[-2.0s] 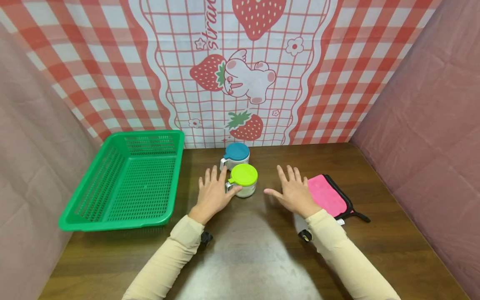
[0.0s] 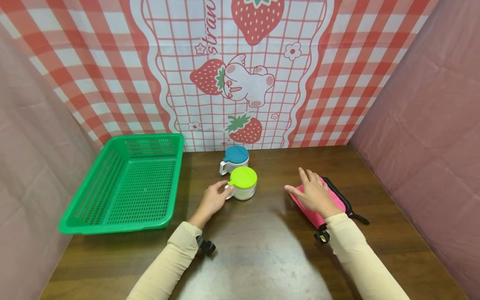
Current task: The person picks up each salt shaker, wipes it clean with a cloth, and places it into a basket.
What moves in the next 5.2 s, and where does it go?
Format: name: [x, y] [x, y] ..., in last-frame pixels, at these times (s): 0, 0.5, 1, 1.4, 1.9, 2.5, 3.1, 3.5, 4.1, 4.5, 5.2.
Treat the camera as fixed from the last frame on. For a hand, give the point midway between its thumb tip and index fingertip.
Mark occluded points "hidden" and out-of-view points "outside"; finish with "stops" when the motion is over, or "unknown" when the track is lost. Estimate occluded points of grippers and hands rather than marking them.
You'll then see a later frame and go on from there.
right hand: [297, 176] [301, 179] [304, 180] [306, 181] [308, 181] [311, 185] [316, 193] stops

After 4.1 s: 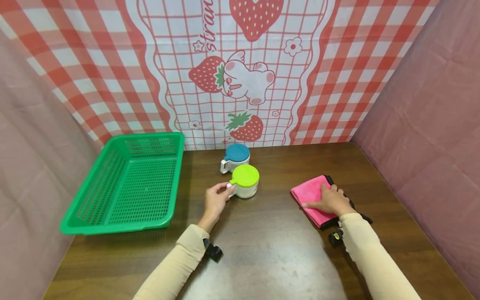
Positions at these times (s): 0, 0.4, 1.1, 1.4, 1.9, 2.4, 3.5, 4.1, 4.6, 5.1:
salt shaker with lime green lid: [245, 181] [245, 181] [243, 182] [243, 181] [242, 180] [241, 176] [239, 173] stops
pink cloth with black trim: [317, 198] [317, 198] [317, 198] [317, 198] [298, 200] [293, 198] [292, 192] [293, 189] [285, 193] [279, 194]
left hand: [237, 185] [237, 185] [235, 185] [235, 184] [234, 183] [233, 181] [230, 177] stops
right hand: [317, 193] [316, 193] [316, 192] [315, 193] [309, 193] [305, 189] [299, 179] [295, 177] [293, 177] [289, 177]

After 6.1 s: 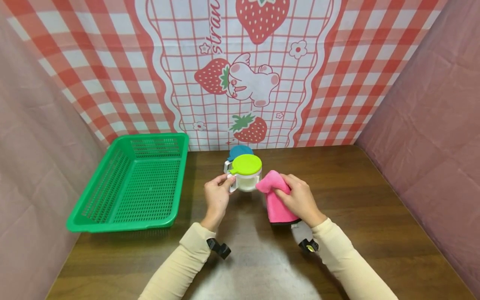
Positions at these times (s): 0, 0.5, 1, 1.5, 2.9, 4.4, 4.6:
pink cloth with black trim: [277, 197] [269, 201] [264, 202] [261, 205] stops
right hand: [279, 182] [271, 184] [269, 185] [268, 192] [263, 192] stops

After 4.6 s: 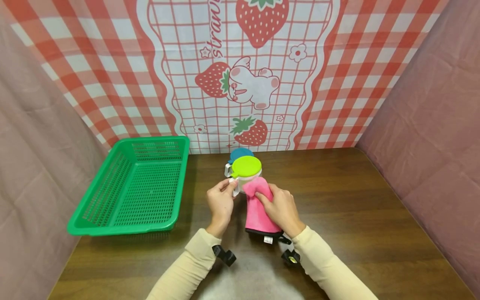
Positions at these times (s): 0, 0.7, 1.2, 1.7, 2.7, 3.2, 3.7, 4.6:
salt shaker with lime green lid: [246, 172] [248, 174] [249, 176] [248, 177] [247, 181] [246, 179] [248, 180] [249, 183]
pink cloth with black trim: [258, 208] [260, 205] [265, 204] [269, 201] [272, 203] [269, 208] [269, 208] [275, 206]
right hand: [264, 191] [266, 190] [269, 189] [273, 187] [274, 189] [272, 193] [274, 195] [275, 189]

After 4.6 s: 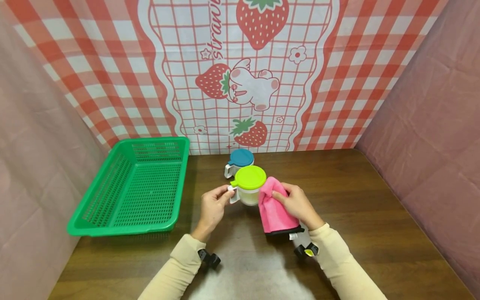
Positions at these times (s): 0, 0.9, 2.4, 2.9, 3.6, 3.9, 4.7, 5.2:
salt shaker with lime green lid: [249, 184] [253, 190] [251, 189] [252, 189] [251, 191] [251, 191] [253, 198] [250, 195]
pink cloth with black trim: [275, 207] [283, 206] [280, 209] [280, 209] [278, 210] [279, 211] [284, 212] [281, 209]

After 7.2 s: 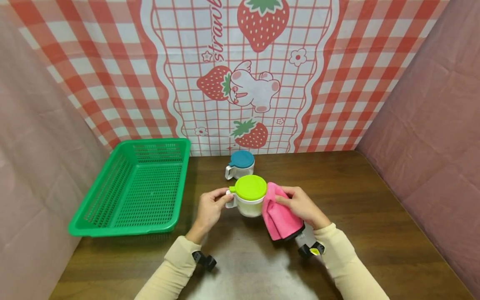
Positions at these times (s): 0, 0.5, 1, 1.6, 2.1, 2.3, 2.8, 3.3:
salt shaker with lime green lid: [250, 194] [253, 200] [254, 204] [257, 209] [264, 216] [265, 215] [259, 206] [249, 194]
pink cloth with black trim: [279, 212] [283, 211] [283, 206] [280, 202] [260, 190] [260, 188] [280, 192] [283, 197]
left hand: [238, 192] [239, 195] [240, 197] [244, 200] [251, 204] [251, 204] [244, 196] [236, 189]
right hand: [276, 194] [279, 196] [277, 193] [273, 187] [262, 187] [263, 186] [276, 181] [283, 181]

